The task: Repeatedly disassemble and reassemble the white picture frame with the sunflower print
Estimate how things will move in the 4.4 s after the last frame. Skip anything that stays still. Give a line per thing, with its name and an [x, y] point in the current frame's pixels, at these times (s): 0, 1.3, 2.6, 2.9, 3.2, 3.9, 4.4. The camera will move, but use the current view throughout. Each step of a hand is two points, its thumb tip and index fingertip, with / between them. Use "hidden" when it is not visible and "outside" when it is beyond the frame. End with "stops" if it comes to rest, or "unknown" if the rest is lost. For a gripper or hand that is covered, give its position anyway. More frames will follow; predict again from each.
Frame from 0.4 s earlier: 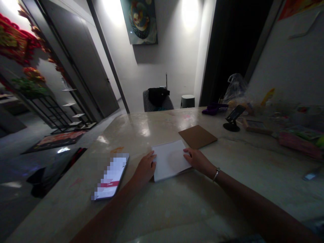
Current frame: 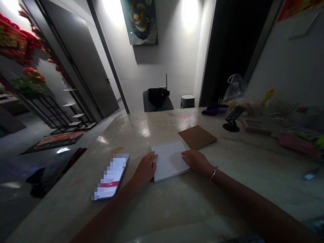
brown backing board with stand: [197, 137] [197, 137] [196, 137] [194, 136] [194, 134] [186, 133] [173, 146]
left hand: [154, 163]/[158, 156] [160, 168]/[158, 158] [158, 164]/[154, 155] [160, 166]/[156, 156] stops
right hand: [183, 157]/[182, 154] [184, 160]/[181, 154] [206, 140]/[212, 135] [207, 137]/[213, 132] [206, 136]/[206, 135] [195, 139]/[192, 138] [187, 148]/[185, 149]

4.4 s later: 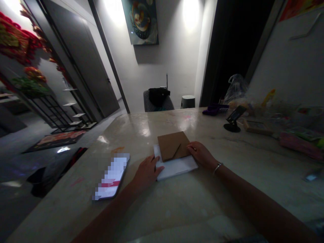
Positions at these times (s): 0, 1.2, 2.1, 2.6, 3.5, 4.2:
brown backing board with stand: [174, 146] [176, 148] [173, 157] stops
left hand: [162, 166]/[160, 158] [162, 166]/[160, 158] [155, 163]/[157, 161] stops
right hand: [188, 148]/[186, 149] [191, 148]/[187, 144] [189, 155]/[185, 147] [189, 157]/[184, 146] [187, 160]/[183, 152] [189, 165]/[183, 153]

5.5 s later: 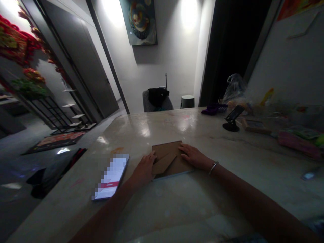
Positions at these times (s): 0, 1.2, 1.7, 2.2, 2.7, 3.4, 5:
brown backing board with stand: [171, 159] [171, 159] [171, 159] [171, 157] [171, 158] [170, 159] [177, 150]
white picture frame: [171, 161] [171, 161] [171, 161] [171, 158] [171, 160] [171, 160] [173, 154]
left hand: [155, 174]/[158, 157] [151, 169]/[157, 156] [154, 161]/[157, 155] [154, 159]/[155, 151] [154, 160]/[157, 155] [152, 154]/[148, 139] [149, 151]/[148, 144]
right hand: [181, 156]/[178, 148] [183, 159]/[178, 150] [184, 156]/[179, 149] [183, 155]/[178, 147] [182, 158]/[178, 149] [188, 148]/[187, 134] [183, 147]/[182, 150]

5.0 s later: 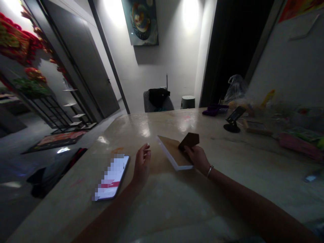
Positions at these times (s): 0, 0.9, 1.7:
sunflower print with white back: hidden [170, 150] [172, 164]
white picture frame: [175, 155] [171, 151] [172, 166]
left hand: [150, 152]/[149, 145] [153, 154]/[155, 151] [153, 156]/[155, 150]

